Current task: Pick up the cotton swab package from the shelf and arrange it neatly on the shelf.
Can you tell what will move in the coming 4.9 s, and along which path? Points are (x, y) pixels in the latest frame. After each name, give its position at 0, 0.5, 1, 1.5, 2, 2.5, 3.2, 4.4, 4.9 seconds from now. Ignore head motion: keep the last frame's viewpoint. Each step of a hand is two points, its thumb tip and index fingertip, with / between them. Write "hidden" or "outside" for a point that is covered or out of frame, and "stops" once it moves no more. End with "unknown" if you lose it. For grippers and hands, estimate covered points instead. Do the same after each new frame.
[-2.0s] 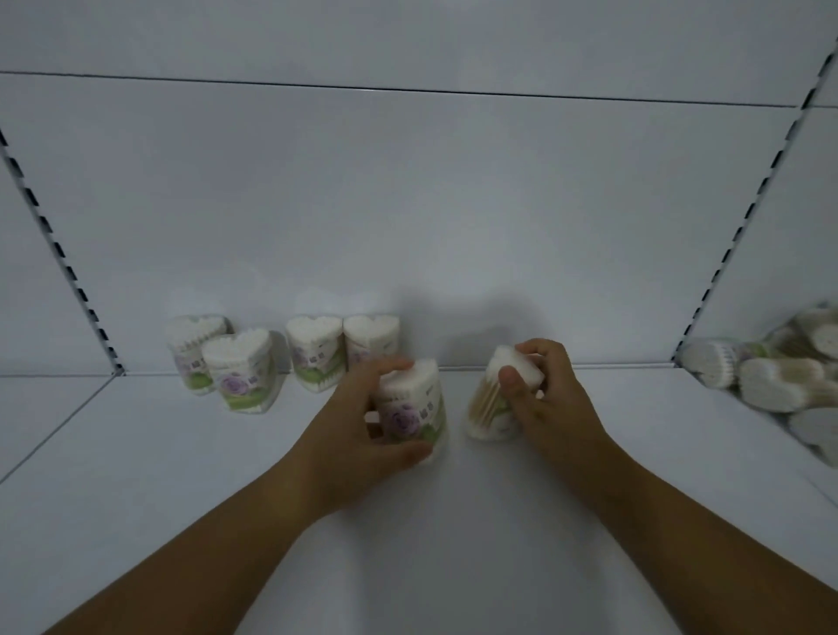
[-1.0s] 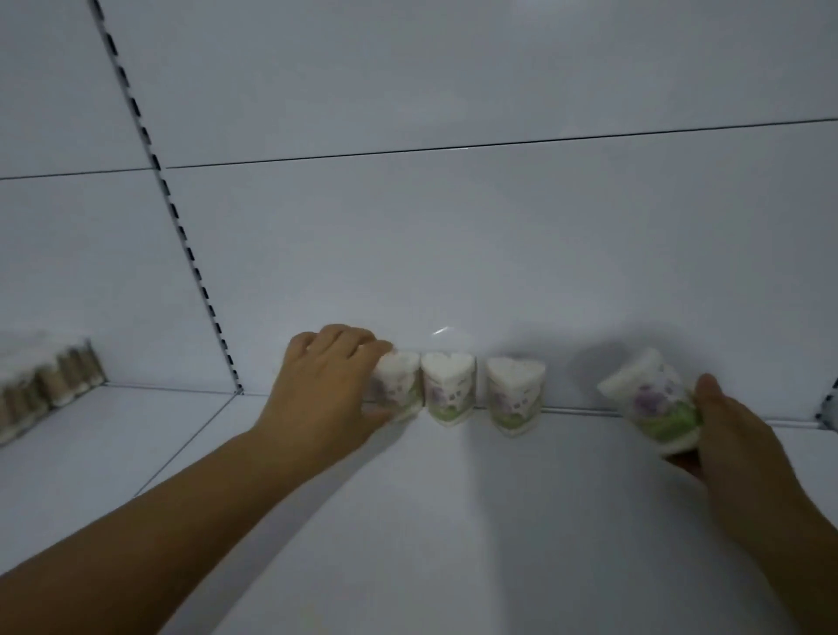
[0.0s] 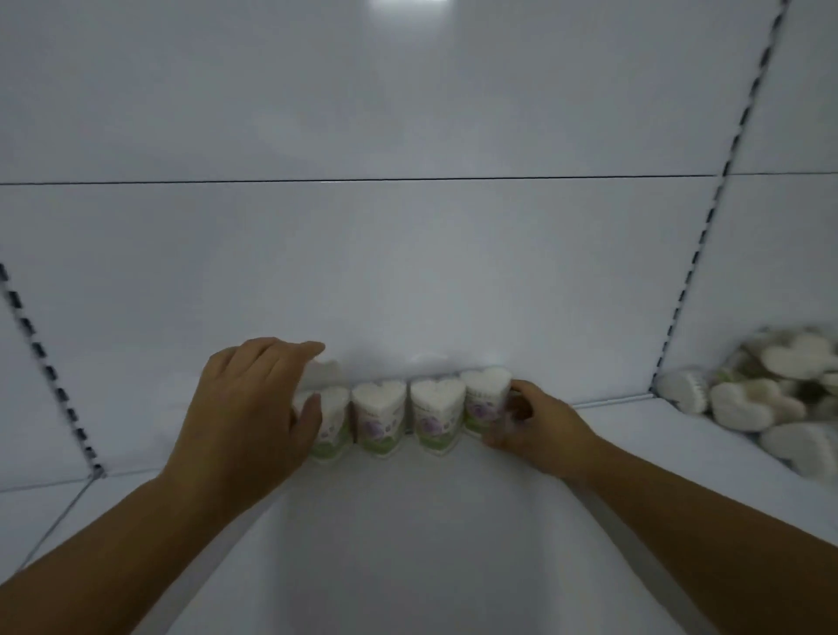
left hand: (314, 393)/(314, 358) (812, 476)/outside outside outside outside outside outside unknown
right hand: (477, 436)/(491, 384) outside outside outside outside outside outside outside unknown

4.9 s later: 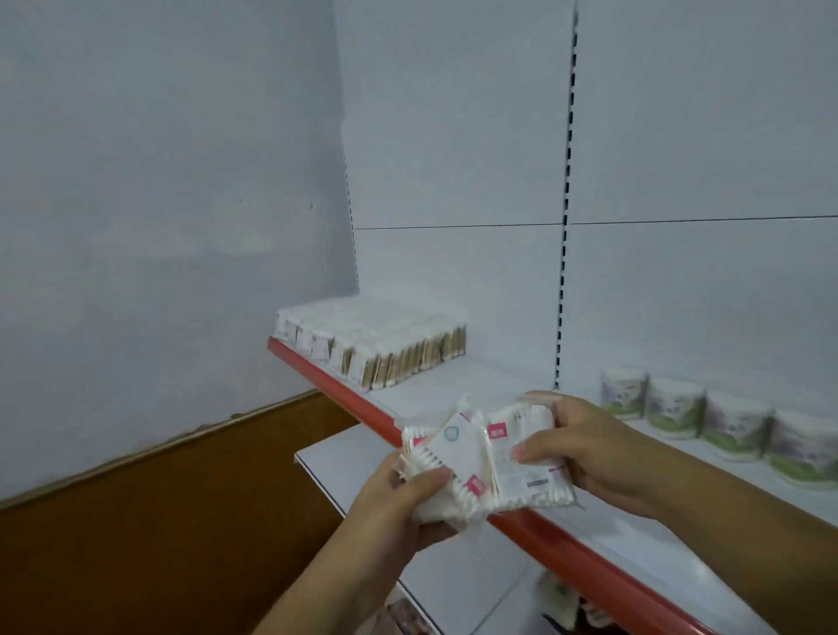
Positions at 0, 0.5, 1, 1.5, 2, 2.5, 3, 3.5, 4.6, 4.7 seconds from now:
flat cotton swab packet with red logo: (416, 443) (413, 337) (471, 332) (469, 338) (467, 341) (464, 343) hidden hidden (462, 346) (464, 349)
flat cotton swab packet with red logo: (454, 462) (452, 343) (503, 361) (500, 362) (503, 356) stops
flat cotton swab packet with red logo: (526, 456) (471, 344) (505, 366) (505, 368) (504, 362) (512, 363) (509, 357) (520, 358) stops
left hand: (462, 476)/(450, 442) (415, 346)/(427, 315) (471, 335)/(483, 321) (467, 326)/(480, 324) (495, 353)/(504, 338) (498, 334)/(520, 324) (493, 346)/(513, 331) (489, 346)/(502, 331) (490, 338)/(493, 330) (490, 342)/(493, 335)
right hand: (514, 461)/(494, 426) (469, 356)/(468, 346) (506, 372)/(510, 354) (501, 373)/(510, 361) (500, 371)/(508, 350) (513, 364)/(518, 352) (512, 358)/(522, 351) (524, 374)/(545, 353) (540, 378)/(529, 356) (539, 376)/(529, 355)

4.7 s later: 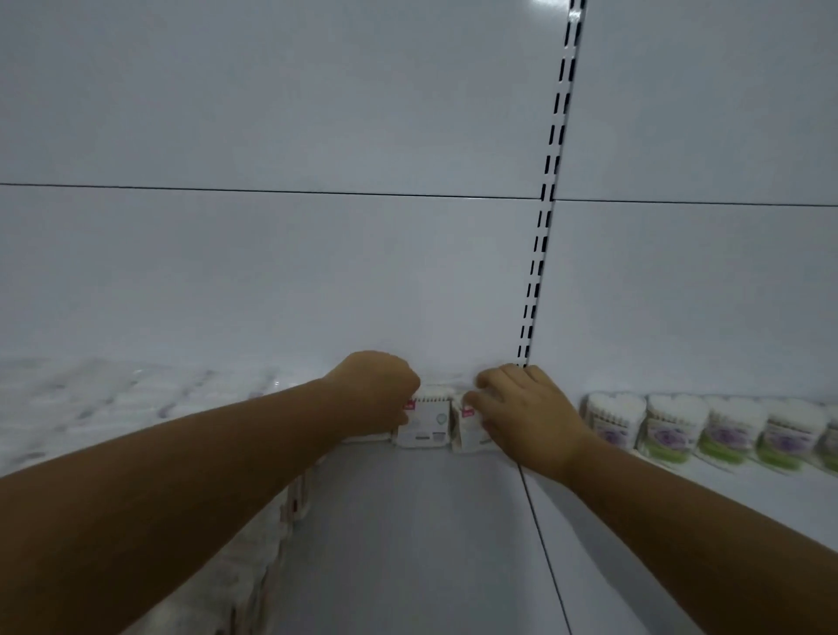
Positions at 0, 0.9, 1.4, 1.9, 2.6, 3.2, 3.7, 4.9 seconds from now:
flat cotton swab packet with red logo: (371, 436) hidden hidden hidden hidden (367, 414) stops
heart-shaped cotton swab tub: hidden hidden hidden hidden outside outside (683, 473) (646, 454)
heart-shaped cotton swab tub: hidden hidden hidden hidden outside outside (834, 515) (720, 465)
left hand: (410, 406)/(402, 388) outside outside outside outside outside (729, 511)/(660, 438) (679, 491)/(627, 431)
right hand: (500, 436)/(478, 409) outside outside outside outside outside outside/(837, 490) (747, 484)/(745, 452)

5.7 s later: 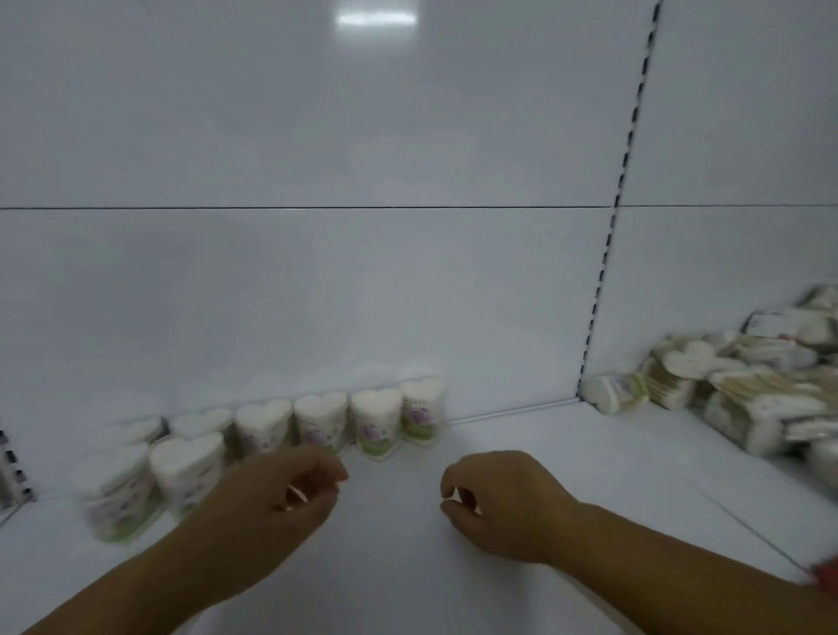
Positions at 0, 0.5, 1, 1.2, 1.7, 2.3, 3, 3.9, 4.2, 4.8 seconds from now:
heart-shaped cotton swab tub: (615, 391) (615, 391) (646, 402) (629, 389) (387, 527) (290, 470) hidden hidden hidden hidden
heart-shaped cotton swab tub: (689, 359) (689, 359) (690, 363) (672, 323) (462, 437) (336, 455) hidden hidden hidden hidden
flat cotton swab packet with red logo: outside outside outside outside outside outside outside outside (760, 405) (744, 354)
flat cotton swab packet with red logo: hidden (769, 394) (769, 394) (769, 394) (769, 394) (769, 394) (769, 394) (769, 394) (770, 391) (778, 358)
left hand: (326, 496)/(354, 483) (625, 412)/(611, 371) (656, 418)/(646, 389) (642, 408)/(628, 371) (380, 545)/(395, 462) (264, 460)/(311, 424) (491, 428)/(514, 402) outside/(821, 448) (751, 407)/(746, 399) (763, 360)/(752, 356)
right hand: (444, 500)/(441, 496) (683, 404)/(674, 401) (704, 364)/(667, 342) (680, 343)/(667, 318) (467, 432)/(448, 405) (348, 448)/(356, 431) (575, 418)/(550, 368) outside (796, 413)/(769, 375) (799, 317)/(802, 340)

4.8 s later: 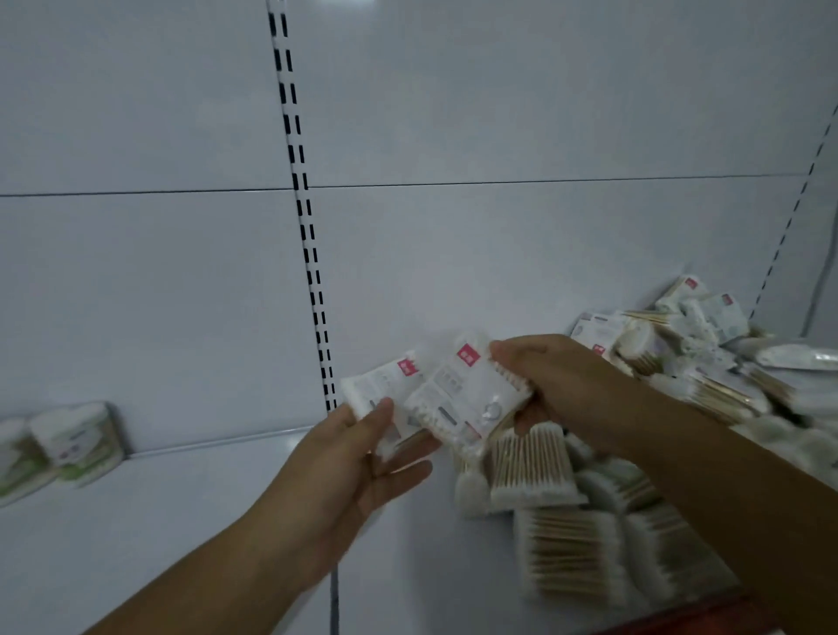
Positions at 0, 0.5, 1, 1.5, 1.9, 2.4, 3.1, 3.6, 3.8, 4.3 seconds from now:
flat cotton swab packet with red logo: (385, 394) (402, 431) (365, 471) hidden hidden hidden hidden outside outside outside
flat cotton swab packet with red logo: (467, 394) (435, 420) (398, 445) outside hidden hidden hidden outside outside outside
flat cotton swab packet with red logo: (533, 467) (544, 470) (536, 380) hidden hidden hidden hidden outside outside outside
left hand: (398, 404)/(419, 393) (448, 449)/(437, 414) (436, 487)/(379, 415) outside unknown
right hand: (486, 341)/(473, 375) (570, 454)/(511, 442) (525, 380)/(501, 363) outside unknown

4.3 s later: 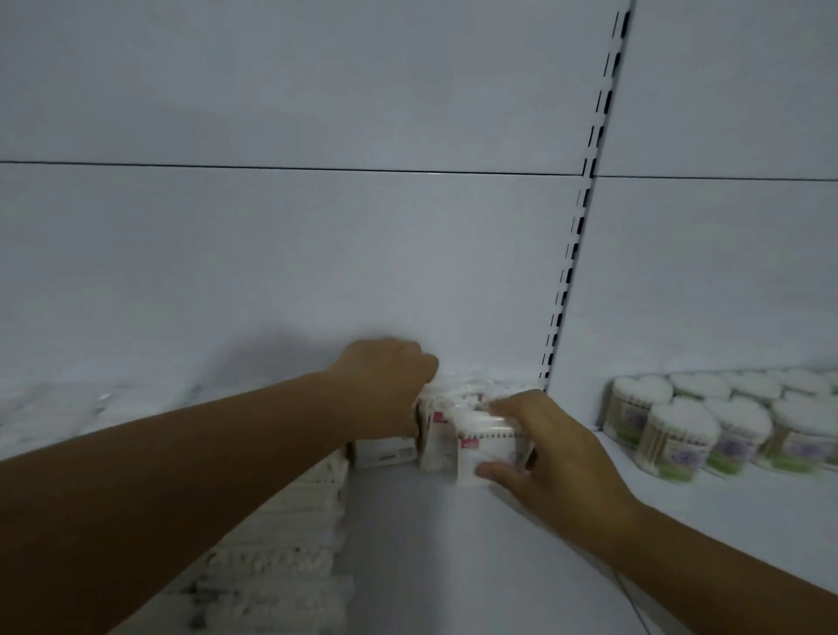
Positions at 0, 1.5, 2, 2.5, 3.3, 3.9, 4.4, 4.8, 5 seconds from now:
flat cotton swab packet with red logo: (385, 449) hidden hidden hidden hidden (439, 445) stops
flat cotton swab packet with red logo: (491, 448) hidden hidden hidden hidden (517, 427) stops
left hand: (429, 418)/(434, 370) outside outside outside outside outside outside outside outside

